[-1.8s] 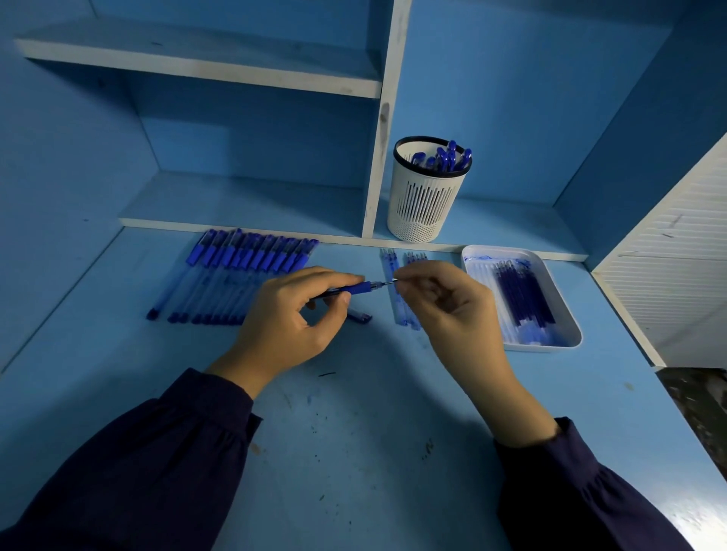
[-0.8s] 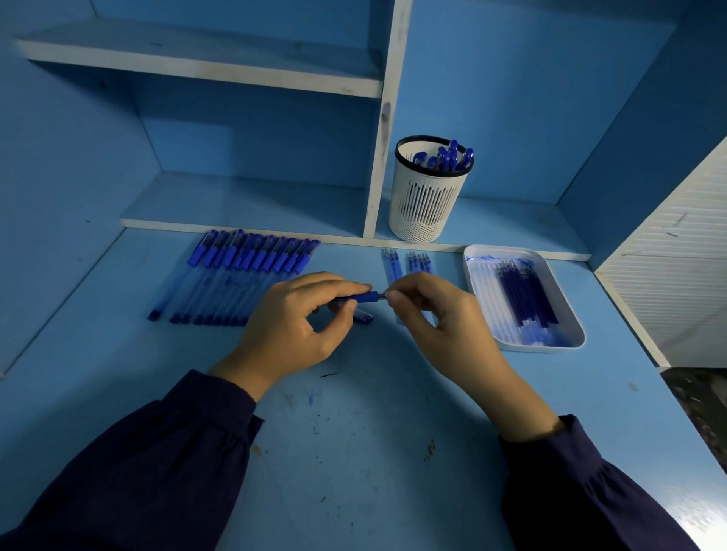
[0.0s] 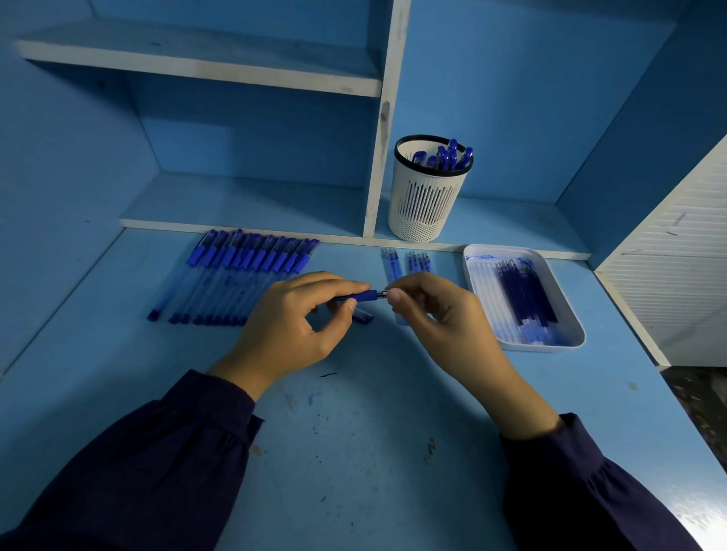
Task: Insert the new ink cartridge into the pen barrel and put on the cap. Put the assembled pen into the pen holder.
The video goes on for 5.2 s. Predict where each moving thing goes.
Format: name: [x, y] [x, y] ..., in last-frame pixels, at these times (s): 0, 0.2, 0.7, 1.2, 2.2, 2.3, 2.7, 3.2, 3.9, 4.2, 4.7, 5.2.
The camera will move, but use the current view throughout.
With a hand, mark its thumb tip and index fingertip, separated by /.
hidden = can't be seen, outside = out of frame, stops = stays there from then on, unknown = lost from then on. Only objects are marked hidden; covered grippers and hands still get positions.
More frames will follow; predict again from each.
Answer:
blue gel pen: [350, 296] [351, 297] [351, 298] [335, 284] [332, 290] [333, 292] [341, 302] [352, 310] [360, 286] [454, 240] [510, 87] [468, 157]
blue pen cap: [362, 316] [362, 316] [362, 316] [362, 316] [397, 291] [396, 291] [381, 301] [387, 309] [407, 285] [542, 241] [591, 32] hidden
small metal pen tip: [384, 294] [389, 295] [390, 296] [370, 280] [367, 286] [369, 290] hidden hidden hidden hidden hidden hidden
left hand: [351, 297]/[365, 282] [352, 297]/[367, 284] [350, 299]/[367, 284] [333, 285]/[347, 273] [331, 291]/[347, 280] [334, 293]/[350, 282] [341, 303]/[358, 294] [341, 308]/[359, 300] [358, 292]/[370, 270] [358, 269]/[359, 235] [366, 278]/[363, 255] [363, 282]/[362, 262]
right hand: [389, 298]/[387, 293] [390, 300]/[392, 294] [388, 302]/[389, 292] [369, 306]/[376, 294] [402, 295]/[397, 284] [401, 295]/[395, 283] [382, 308]/[378, 295] [382, 315]/[378, 302] [399, 284]/[398, 266] [506, 244]/[528, 220] [560, 64]/[568, 42] [491, 180]/[491, 165]

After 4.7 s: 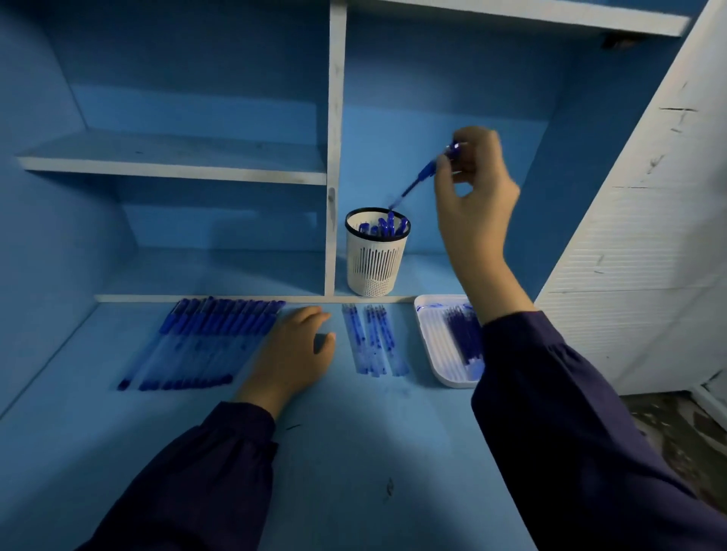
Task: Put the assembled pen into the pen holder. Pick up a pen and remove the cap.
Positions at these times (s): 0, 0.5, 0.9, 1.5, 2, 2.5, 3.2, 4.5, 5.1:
blue gel pen: [420, 177] [403, 225] stops
blue gel pen: [257, 337] [257, 337] [257, 337] [229, 332] [243, 337] [266, 338] [260, 358] [298, 368] [292, 363]
blue pen cap: hidden hidden hidden [268, 306] [276, 309] [281, 314] [286, 311] [341, 347] [355, 325]
left hand: [328, 333]/[325, 312] [325, 336]/[324, 318] [251, 320]/[259, 304] [223, 344]/[231, 311] [225, 343]/[233, 310] [232, 339]/[236, 308] [300, 341]/[298, 321] [324, 370]/[339, 345] [320, 367]/[335, 336]
right hand: [450, 162]/[453, 148] [421, 244]/[421, 231] [312, 335]/[309, 317] [268, 342]/[262, 336] [277, 346]/[276, 339] [309, 349]/[298, 342] [316, 366]/[313, 353] [352, 343]/[346, 338] [374, 320]/[375, 313]

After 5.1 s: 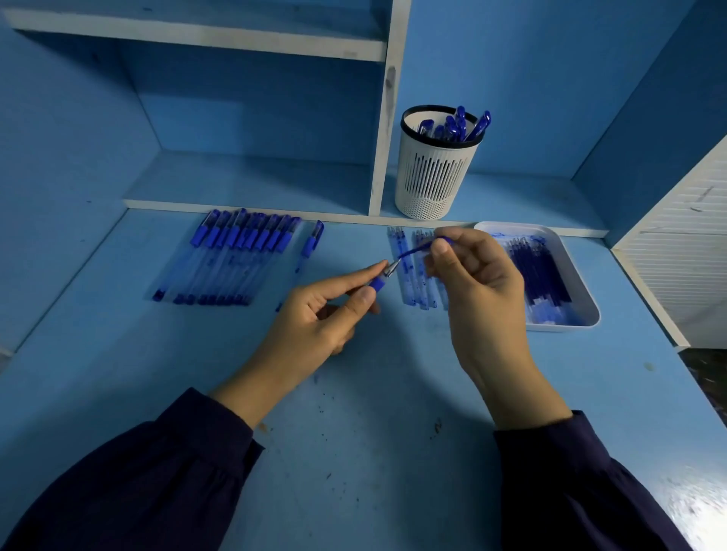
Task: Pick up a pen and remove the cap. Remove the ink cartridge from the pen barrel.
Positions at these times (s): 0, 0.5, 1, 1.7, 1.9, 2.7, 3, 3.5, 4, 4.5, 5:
blue gel pen: [370, 289] [341, 271] [356, 291] [363, 292] [363, 290] [363, 293] [362, 292] [338, 273] [338, 276] [353, 286] [358, 281]
blue pen cap: [423, 247] [367, 304] [362, 307] stops
small metal pen tip: [391, 268] [372, 253] [381, 288] [385, 288] [388, 286] [381, 292] [388, 288] [374, 310] [362, 331] stops
empty clear ink cartridge: hidden hidden hidden hidden hidden hidden hidden [366, 264] [369, 267] [382, 279] [409, 257]
left hand: [369, 294]/[387, 260] [350, 273]/[353, 255] [355, 287]/[366, 274] [354, 287]/[365, 273] [354, 287]/[362, 275] [358, 290]/[365, 274] [356, 288]/[364, 274] [339, 273]/[342, 257] [338, 277]/[343, 261] [350, 286]/[357, 271] [354, 281]/[360, 261]
right hand: [435, 245]/[438, 237] [367, 312]/[366, 301] [385, 276]/[386, 294] [388, 271]/[389, 288] [383, 294]/[383, 285] [387, 293]/[384, 288] [391, 292]/[391, 285] [380, 310]/[378, 307] [364, 324]/[366, 317] [397, 276]/[394, 277] [422, 261]/[426, 241]

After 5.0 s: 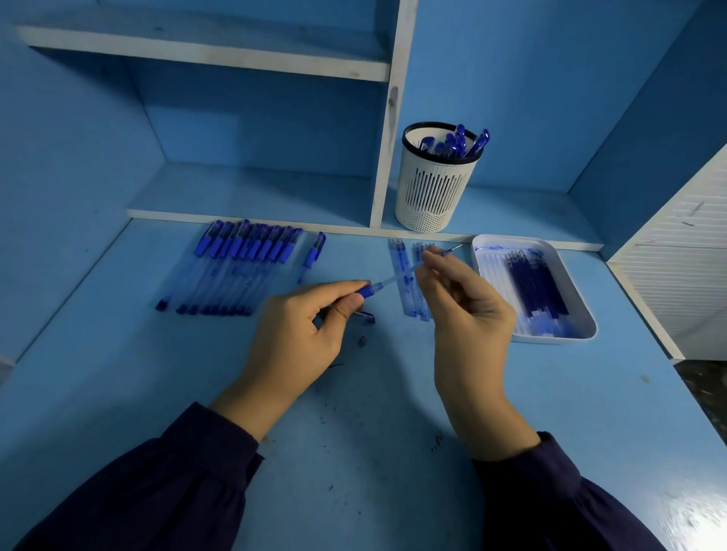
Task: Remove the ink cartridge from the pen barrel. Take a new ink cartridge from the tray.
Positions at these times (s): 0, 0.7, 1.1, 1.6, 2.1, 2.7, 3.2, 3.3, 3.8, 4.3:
blue gel pen: [360, 293] [346, 280] [341, 275] [355, 280] [384, 257] [385, 263] [386, 265] [387, 266] stops
empty clear ink cartridge: [411, 270] [402, 251] [387, 240] [392, 274] stops
full blue ink cartridge: hidden hidden hidden hidden hidden hidden [521, 272] [519, 273] [521, 268] [491, 237]
left hand: [357, 293]/[362, 273] [344, 287]/[353, 264] [338, 281]/[345, 260] [350, 285]/[359, 263] [381, 259]/[391, 241] [383, 265]/[391, 249] [383, 267]/[393, 249] [384, 268]/[394, 250] stops
right hand: [424, 274]/[428, 254] [415, 250]/[404, 238] [396, 248]/[383, 243] [420, 245]/[407, 243] [540, 280]/[525, 280] [536, 284]/[527, 278] [528, 283]/[521, 276] [526, 282]/[517, 277] [536, 279]/[511, 269] [479, 250]/[484, 239]

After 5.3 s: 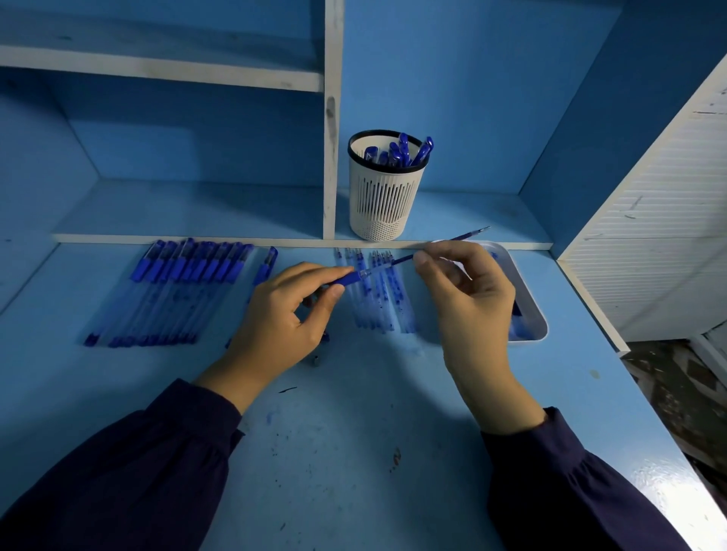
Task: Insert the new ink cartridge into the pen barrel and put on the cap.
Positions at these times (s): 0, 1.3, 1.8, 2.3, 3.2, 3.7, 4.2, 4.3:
blue gel pen: [341, 281] [295, 283] [293, 285] [309, 300] [314, 310] stops
small metal pen tip: [315, 361] [315, 361] [330, 328] [345, 293] [348, 305] stops
full blue ink cartridge: [425, 251] [329, 267] [330, 272] hidden hidden hidden hidden hidden
left hand: [336, 285]/[346, 265] [290, 288]/[302, 267] [290, 288]/[303, 270] [307, 303]/[321, 287] [313, 308]/[330, 292] stops
right hand: [419, 260]/[426, 255] [348, 316]/[340, 313] [347, 310]/[344, 302] [360, 300]/[355, 286] [357, 305]/[353, 309] [358, 309]/[350, 299] [350, 316]/[352, 298] [353, 315]/[352, 306]

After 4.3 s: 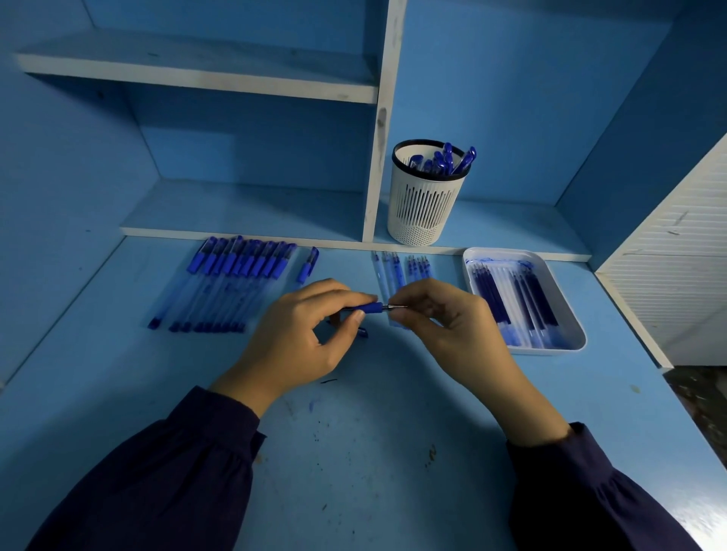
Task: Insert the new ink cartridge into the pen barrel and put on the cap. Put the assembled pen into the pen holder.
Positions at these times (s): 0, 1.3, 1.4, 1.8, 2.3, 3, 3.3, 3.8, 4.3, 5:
blue gel pen: [358, 309] [340, 299] [344, 301] [358, 302] [372, 305] [405, 278] [552, 144] [454, 141] [462, 159] [462, 159]
blue pen cap: [362, 333] [397, 298] [392, 300] [383, 302] [394, 302] [463, 266] [664, 129] [480, 113] hidden hidden
small metal pen tip: [392, 308] [373, 297] [376, 300] hidden hidden hidden hidden hidden hidden hidden
blue gel pen: [304, 274] [304, 274] [304, 274] [304, 274] [304, 274] [304, 274] [304, 274] [304, 274] [304, 274] [286, 285]
left hand: [358, 309]/[371, 294] [339, 301]/[353, 291] [344, 303]/[356, 293] [353, 305]/[366, 285] [359, 305]/[374, 283] [364, 288]/[371, 260] [359, 281]/[364, 255] [361, 282]/[363, 258] [354, 290]/[366, 273] [256, 289]/[257, 259]
right hand: [393, 314]/[393, 305] [408, 294]/[394, 288] [404, 296]/[390, 291] [396, 299]/[391, 294] [404, 294]/[396, 290] [450, 268]/[470, 247] [623, 140]/[666, 123] [469, 125]/[473, 115] [433, 237]/[430, 216] [299, 299]/[295, 289]

